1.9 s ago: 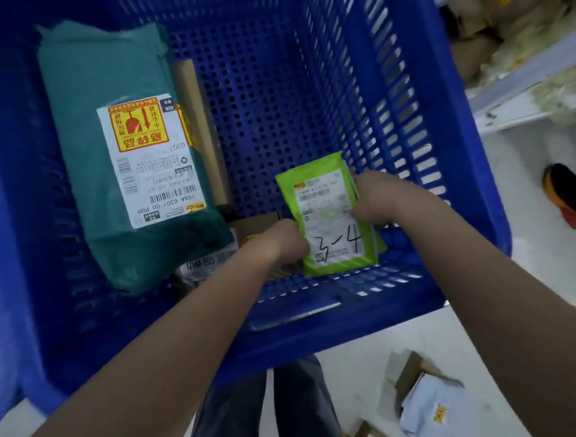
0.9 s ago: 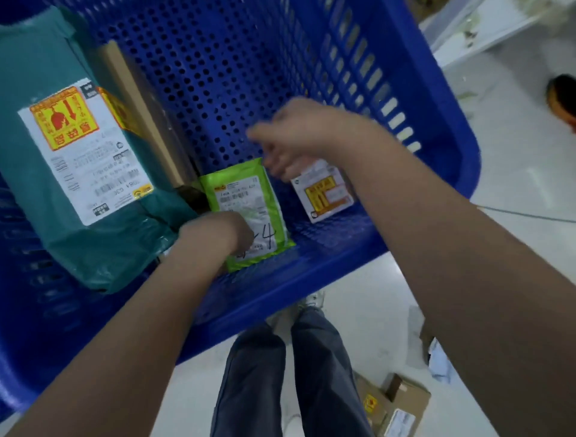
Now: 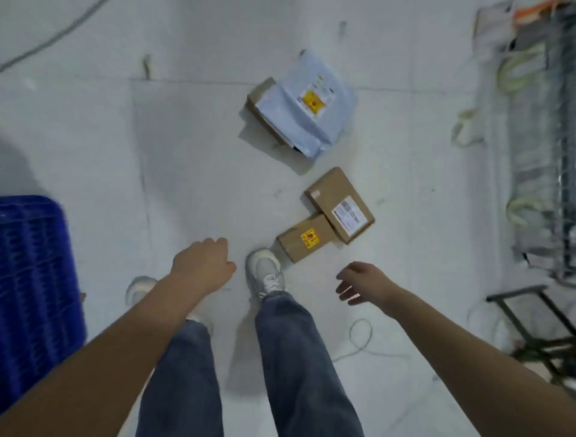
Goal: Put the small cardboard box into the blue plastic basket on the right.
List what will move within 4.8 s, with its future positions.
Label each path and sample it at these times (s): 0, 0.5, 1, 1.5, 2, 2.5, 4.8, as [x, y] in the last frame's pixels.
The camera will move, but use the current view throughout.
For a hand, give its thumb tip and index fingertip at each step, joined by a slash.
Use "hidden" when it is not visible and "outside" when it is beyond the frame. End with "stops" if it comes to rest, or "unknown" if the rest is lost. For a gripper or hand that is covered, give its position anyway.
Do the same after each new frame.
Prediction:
small cardboard box with red-bordered stamp sticker: [306, 238] [310, 237] [306, 241] [276, 202] [178, 196] hidden outside
left hand: [231, 257]/[220, 252] [294, 229]/[282, 232] [291, 229]/[295, 237] [254, 193]/[256, 192] [152, 175]/[148, 168] unknown
right hand: [341, 276]/[339, 281] [328, 226]/[335, 232] [322, 222]/[333, 236] [293, 239]/[305, 189] [207, 203]/[210, 197] unknown

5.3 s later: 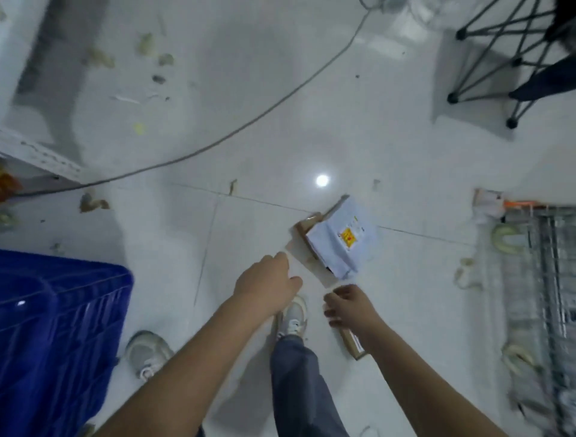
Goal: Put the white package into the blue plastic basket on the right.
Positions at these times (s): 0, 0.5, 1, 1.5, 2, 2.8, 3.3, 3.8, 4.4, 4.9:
white plastic mailer package: [344, 237] [344, 237] [344, 234] [362, 230] [357, 229] [181, 322] outside hidden outside outside
left hand: [300, 274]/[288, 265] [331, 253]/[315, 246] [348, 216]/[335, 210] [358, 222]/[349, 212] [360, 208]/[337, 204] [110, 347]/[85, 330] unknown
right hand: [324, 298]/[329, 296] [394, 291]/[396, 294] [364, 246]/[356, 258] [377, 245]/[374, 250] [394, 240]/[382, 234] [232, 295]/[240, 262] unknown

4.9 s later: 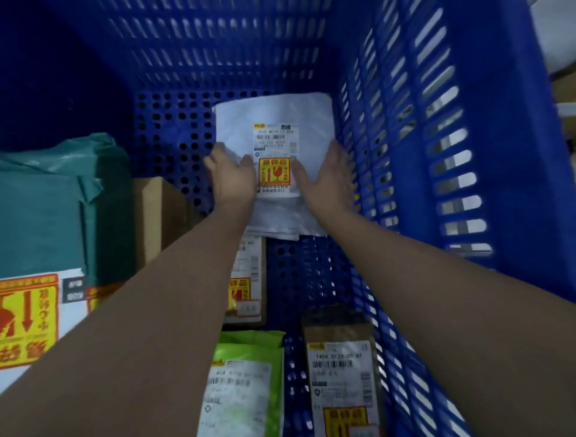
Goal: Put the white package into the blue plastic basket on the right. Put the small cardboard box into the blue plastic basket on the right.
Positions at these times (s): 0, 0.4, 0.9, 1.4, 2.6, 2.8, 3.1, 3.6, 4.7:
white plastic mailer package: [275, 164] [275, 162] [279, 143] [282, 166] stops
left hand: [243, 150]/[219, 139] [266, 172]/[228, 145] [285, 166]/[261, 124] unknown
right hand: [293, 159]/[332, 138] [288, 184]/[319, 151] [288, 213]/[293, 152] outside outside outside outside outside outside

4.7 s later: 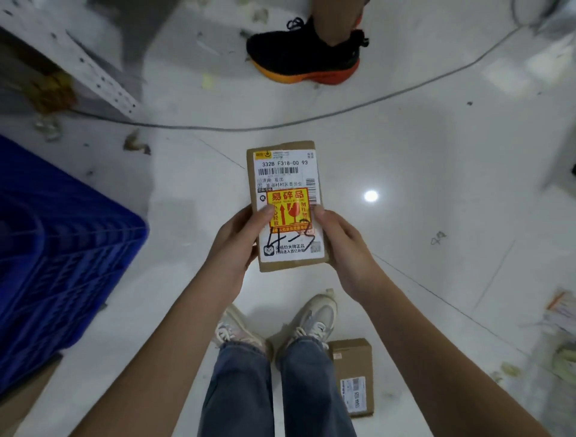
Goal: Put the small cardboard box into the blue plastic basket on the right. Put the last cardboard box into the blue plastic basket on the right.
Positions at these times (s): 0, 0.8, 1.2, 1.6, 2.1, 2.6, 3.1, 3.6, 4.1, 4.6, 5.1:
small cardboard box marked 4-3: [287, 205] hidden outside outside outside outside outside stops
flat cardboard box labeled 12V4A-5525: [352, 378] [352, 378] [352, 378] [352, 378] [352, 378] [352, 378] [352, 378] [352, 378] [352, 378] [352, 377] [392, 392]

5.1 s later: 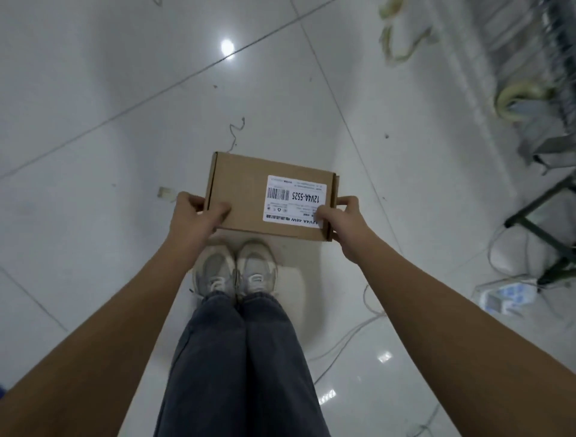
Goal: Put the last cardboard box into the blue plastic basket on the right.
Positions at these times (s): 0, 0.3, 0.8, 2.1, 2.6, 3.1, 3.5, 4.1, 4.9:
flat cardboard box labeled 12V4A-5525: [273, 196] [200, 128] hidden hidden hidden hidden hidden hidden outside
left hand: [228, 201]/[208, 201] [71, 132]/[55, 102] unknown
right hand: [316, 218]/[330, 203] [284, 193]/[306, 136] unknown

